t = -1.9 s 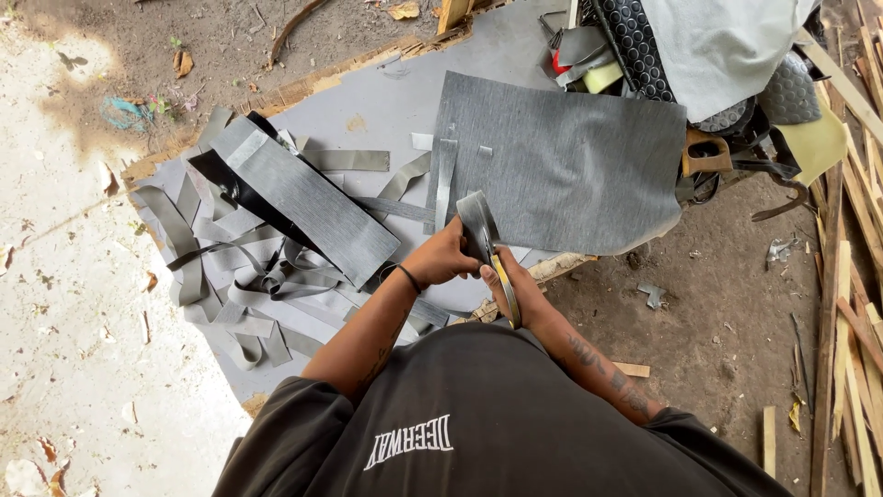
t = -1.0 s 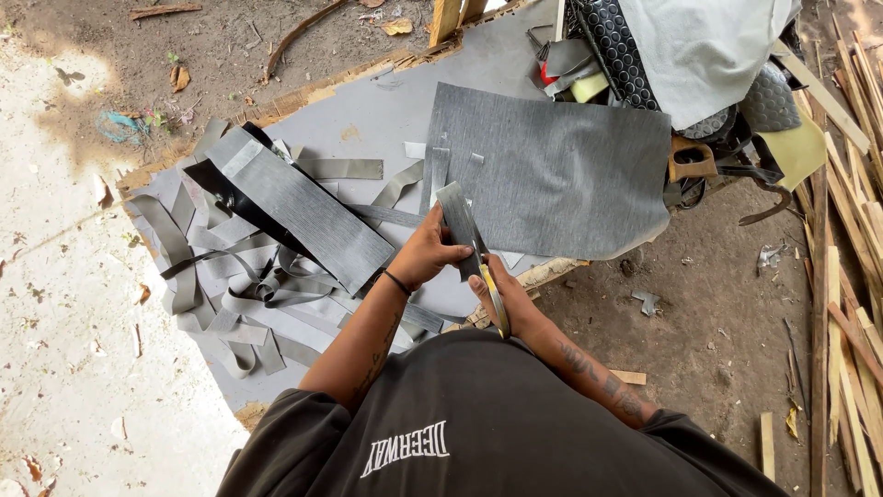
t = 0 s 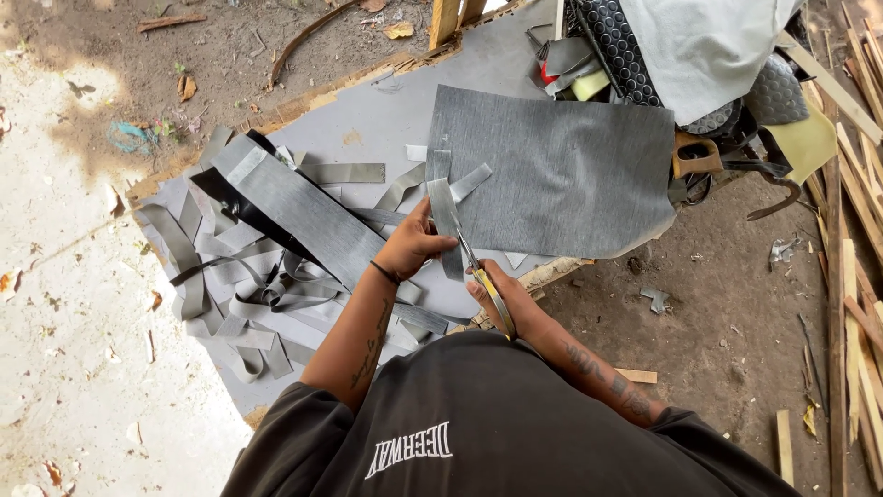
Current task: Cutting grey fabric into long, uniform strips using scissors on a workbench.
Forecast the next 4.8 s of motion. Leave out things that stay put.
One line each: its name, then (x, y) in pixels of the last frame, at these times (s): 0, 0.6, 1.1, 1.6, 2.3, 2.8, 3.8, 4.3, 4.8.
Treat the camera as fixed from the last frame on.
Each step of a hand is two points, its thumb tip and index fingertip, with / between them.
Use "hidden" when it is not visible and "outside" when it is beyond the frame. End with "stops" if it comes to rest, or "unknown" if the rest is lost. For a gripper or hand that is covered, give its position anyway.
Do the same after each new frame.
grey fabric strip: (444, 221) (453, 228) (447, 250) (439, 223) (446, 232) (441, 231) (440, 222) (430, 217) (439, 226)
left hand: (459, 241)/(457, 200) (472, 261)/(463, 215) (449, 242)/(450, 222) (458, 251)/(445, 208) (470, 275)/(458, 235) (459, 264)/(448, 204) (453, 255)/(445, 209) (441, 232)/(431, 199) (451, 245)/(440, 202)
right hand: (467, 280)/(472, 264) (469, 275)/(473, 261) (460, 282)/(465, 267) (474, 260)/(462, 259) (466, 282)/(466, 268) (465, 290)/(466, 269) (473, 262)/(465, 260) (459, 281)/(460, 271) (460, 278)/(462, 268)

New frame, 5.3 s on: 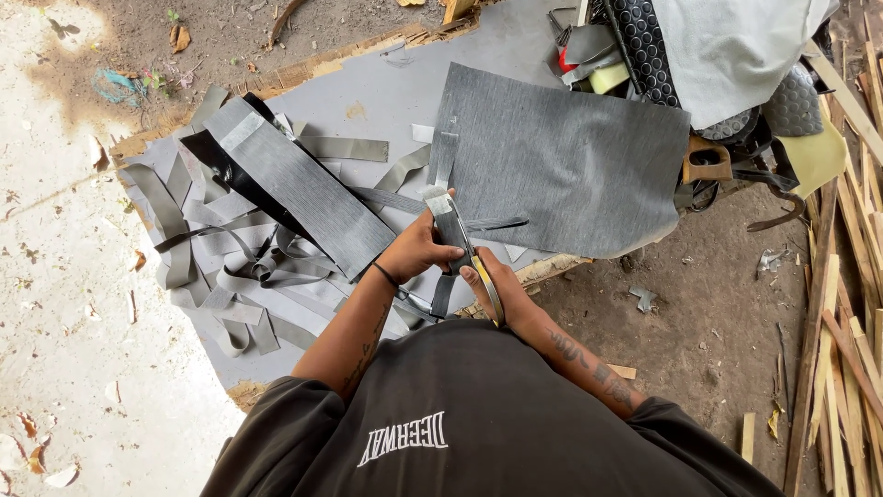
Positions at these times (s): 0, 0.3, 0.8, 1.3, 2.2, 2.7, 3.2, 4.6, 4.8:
yellow-handled scissors: (479, 266) (476, 266) (478, 264) (481, 265) (488, 262) (502, 233) (481, 224) (678, 252) (681, 242)
grey fabric strip: (448, 225) (429, 194) (442, 203) (449, 212) (461, 226) (278, 178) (300, 181) hidden hidden
left hand: (461, 251)/(455, 195) (444, 220)/(435, 175) (456, 237)/(448, 180) (459, 244)/(454, 185) (473, 267)/(471, 220) (278, 168)/(264, 141) (437, 235)/(418, 211) (457, 219)/(443, 215) (436, 233)/(422, 235)
right hand: (465, 267)/(465, 255) (464, 272)/(463, 257) (467, 267)/(466, 258) (468, 267)/(468, 253) (477, 263)/(476, 252) (492, 242)/(504, 222) (495, 239)/(484, 216) (670, 235)/(687, 246) (664, 235)/(684, 238)

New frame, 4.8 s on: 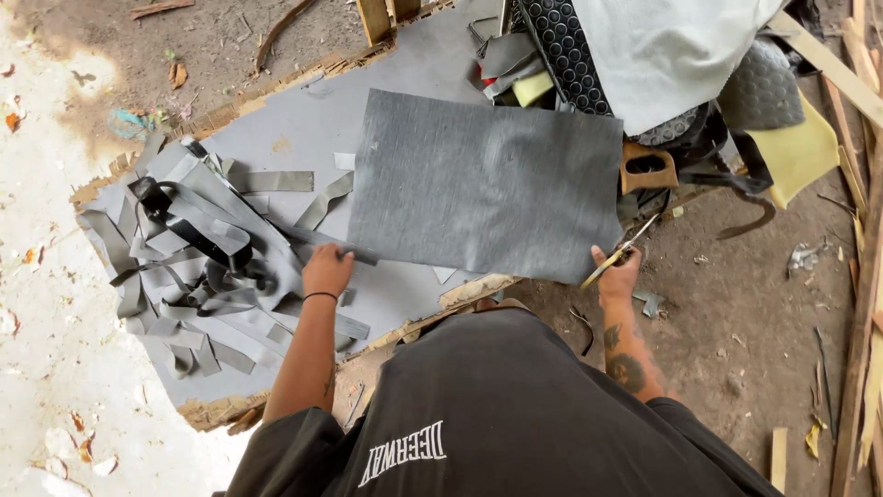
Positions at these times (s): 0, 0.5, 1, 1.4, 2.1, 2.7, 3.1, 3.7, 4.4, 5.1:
yellow-handled scissors: (620, 251) (681, 202) (734, 67) (736, 10) (412, 283) (363, 283) (356, 285) (349, 282) (323, 235) (311, 198)
large grey fabric sheet: (488, 186) (522, 180) (539, 138) (551, 74) (445, 128) (408, 139) (395, 148) (396, 145) (396, 132) (379, 119)
left hand: (354, 252)/(343, 255) (404, 222)/(364, 216) (387, 195)/(381, 202) (370, 181)/(361, 189) (359, 211)/(358, 200) (345, 257)/(348, 270) (329, 259)/(329, 272) (326, 254)/(331, 257) (331, 258)/(328, 270) (323, 256)/(322, 265)
right hand: (599, 244)/(624, 246) (648, 207)/(671, 192) (711, 60)/(734, 42) (701, 33)/(737, 8) (400, 292)/(400, 270) (344, 282)/(358, 284) (339, 283)/(350, 291) (329, 280)/(347, 280) (302, 227)/(317, 230) (291, 189)/(304, 194)

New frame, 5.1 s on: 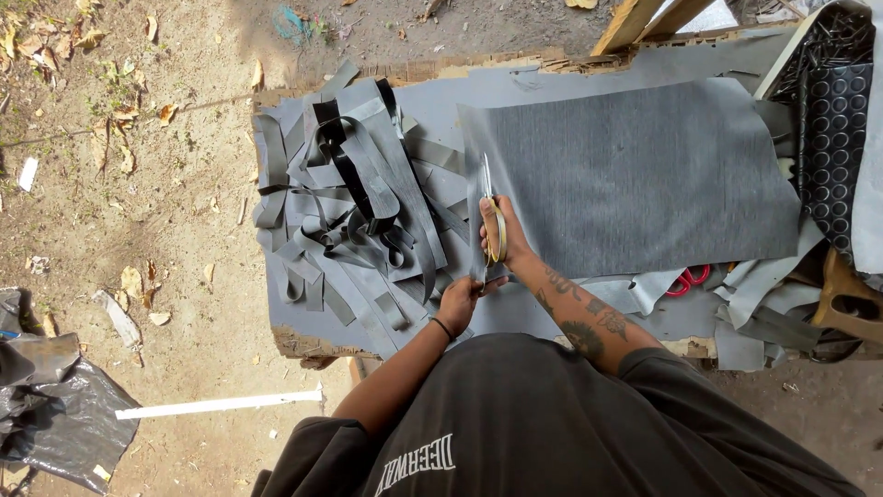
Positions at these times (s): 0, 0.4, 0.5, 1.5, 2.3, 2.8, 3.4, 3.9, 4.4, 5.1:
yellow-handled scissors: (493, 211) (490, 198) (488, 195) (493, 176) (492, 319) (490, 301) (497, 267) (489, 208) (489, 167) (480, 235)
large grey fabric sheet: (629, 179) (627, 178) (627, 179) (614, 194) (607, 208) (602, 210) (614, 200) (613, 184) (616, 190) (594, 209)
left hand: (486, 279)/(482, 287) (483, 280)/(484, 287) (476, 284)/(476, 292) (476, 273)/(468, 265) (476, 281)/(473, 280) (481, 277)/(479, 285) (480, 278)/(478, 290) (470, 278)/(465, 282) (476, 287)/(458, 291) (467, 273)/(458, 262)
right hand: (482, 197)/(483, 201) (480, 184)/(481, 188) (479, 179)/(480, 185) (477, 170)/(481, 170) (485, 308)/(480, 311) (482, 292)/(480, 295) (491, 251)/(487, 256) (481, 192)/(479, 197) (478, 154)/(478, 160) (468, 226)/(472, 226)

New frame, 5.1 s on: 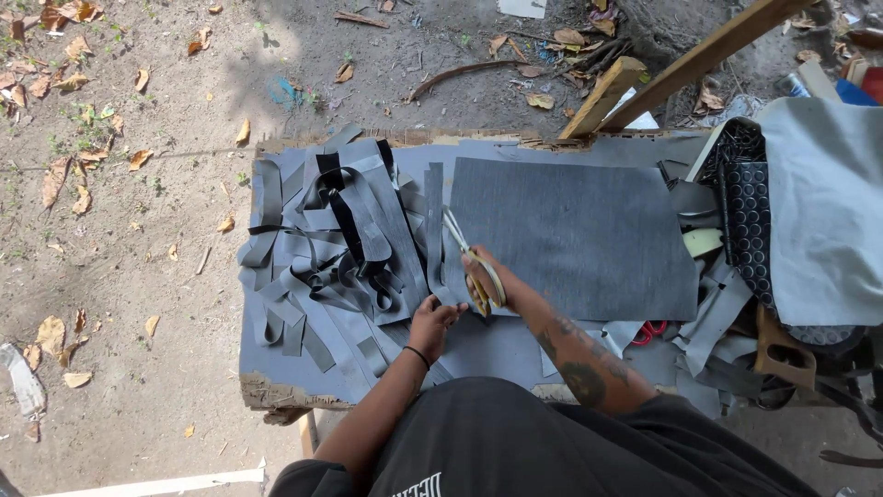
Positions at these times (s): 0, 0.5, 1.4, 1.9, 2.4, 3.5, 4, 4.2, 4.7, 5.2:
yellow-handled scissors: (472, 262) (498, 359) (473, 333) (478, 289) (475, 225) (571, 223) (657, 276) (657, 277) (762, 271) outside
large grey fabric sheet: (573, 240) (567, 245) (562, 255) (566, 247) (568, 222) (552, 240) (541, 288) (543, 295) (624, 280) (729, 205)
left hand: (455, 303)/(444, 295) (459, 298)/(457, 305) (463, 307)/(459, 302) (462, 306)/(466, 309) (450, 298)/(458, 305) (450, 297)/(446, 300) (495, 348)/(489, 353) (493, 350)/(489, 354) (492, 288)/(487, 276) (520, 240)/(523, 228)
right hand: (463, 252)/(463, 256) (489, 352)/(490, 353) (468, 318)/(468, 322) (473, 271)/(472, 278) (469, 210)/(468, 217) (552, 229)/(576, 221) (636, 284)/(677, 274) (643, 285)/(678, 273) (731, 269)/(765, 251) outside

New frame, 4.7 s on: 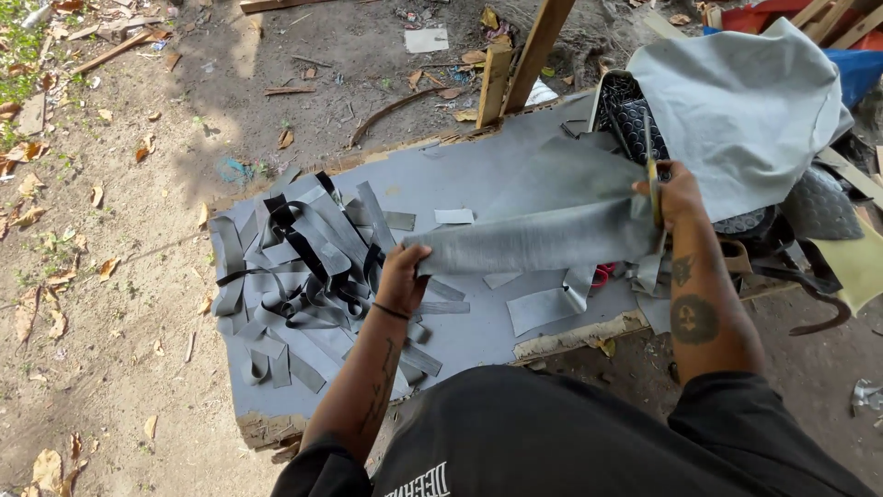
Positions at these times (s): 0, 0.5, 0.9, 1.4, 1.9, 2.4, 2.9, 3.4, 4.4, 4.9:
yellow-handled scissors: (653, 179) (769, 122) (678, 216) (498, 311) (470, 293) (464, 300) (465, 289) (460, 287) (447, 260) (428, 236)
large grey fabric sheet: (545, 221) (599, 130) (553, 185) (550, 193) (541, 199) (534, 200) (536, 200) (527, 215) stops
left hand: (438, 261)/(431, 252) (446, 210)/(445, 200) (443, 232)/(442, 245) (461, 251)/(450, 252) (456, 266)/(451, 264) (449, 264)/(448, 272) (453, 264)/(450, 272) (447, 290)/(445, 300) (436, 314)/(440, 313) (432, 318)/(440, 309)
right hand: (627, 186)/(651, 164) (745, 114)/(778, 104) (654, 216)/(682, 207) (494, 309)/(493, 306) (464, 281)/(460, 287) (457, 291)/(455, 294) (461, 274)/(457, 274) (455, 273)/(453, 270) (439, 246)/(440, 242) (420, 223)/(422, 223)

